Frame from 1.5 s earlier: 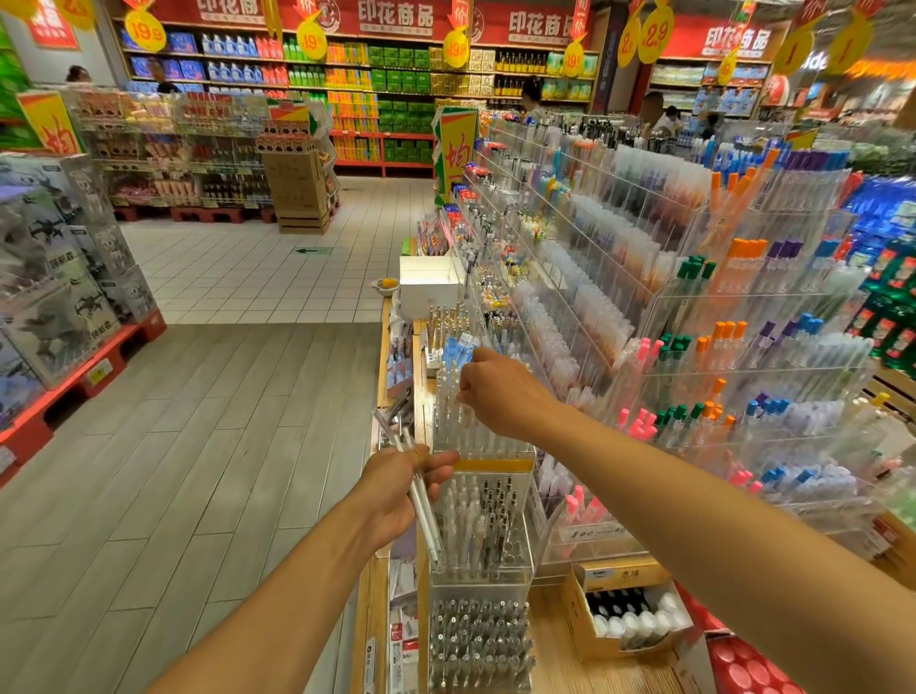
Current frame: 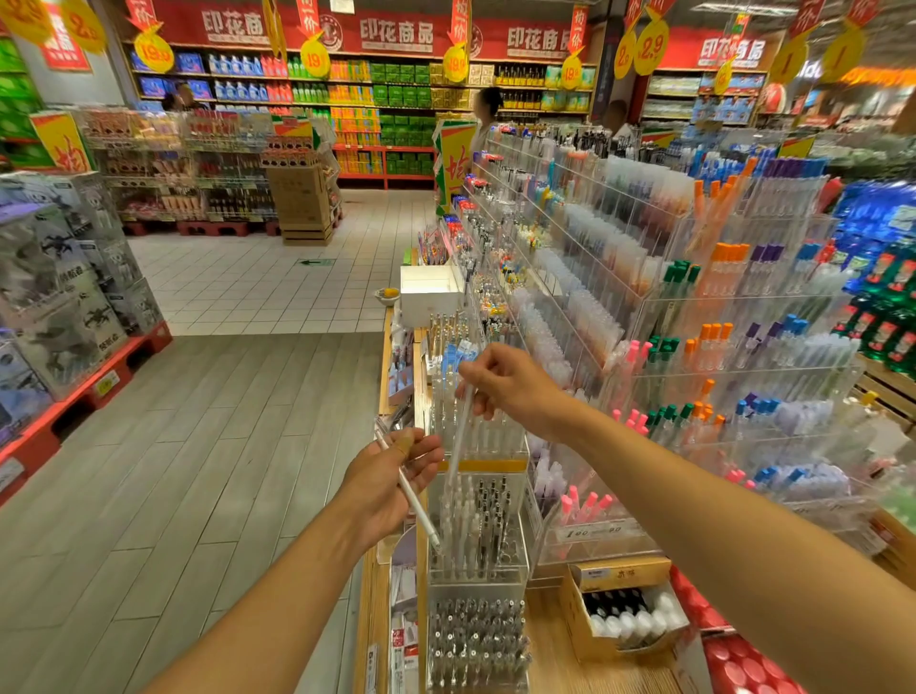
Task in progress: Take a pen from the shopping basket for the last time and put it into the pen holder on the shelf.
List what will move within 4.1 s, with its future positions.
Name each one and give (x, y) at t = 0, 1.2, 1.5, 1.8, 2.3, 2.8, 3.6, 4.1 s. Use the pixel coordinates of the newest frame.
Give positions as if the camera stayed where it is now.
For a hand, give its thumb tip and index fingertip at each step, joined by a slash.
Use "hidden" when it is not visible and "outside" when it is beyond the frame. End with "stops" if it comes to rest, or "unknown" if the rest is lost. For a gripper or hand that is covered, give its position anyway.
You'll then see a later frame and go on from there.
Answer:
translucent white pen: (408, 489) (412, 443) (412, 420) (420, 415) (437, 408) hidden hidden hidden
left hand: (414, 434)/(429, 434) (392, 398)/(410, 389) (397, 382)/(409, 371) (410, 380)/(421, 367) (430, 398)/(439, 387) (435, 416)/(434, 408) (439, 454)/(435, 449) (429, 464)/(437, 463)
right hand: (463, 367)/(474, 377) (433, 399)/(458, 390) (433, 397)/(464, 397) (433, 401)/(452, 385) (514, 410)/(526, 401) (519, 443)/(522, 423) (521, 444)/(520, 426) (518, 458)/(524, 438)

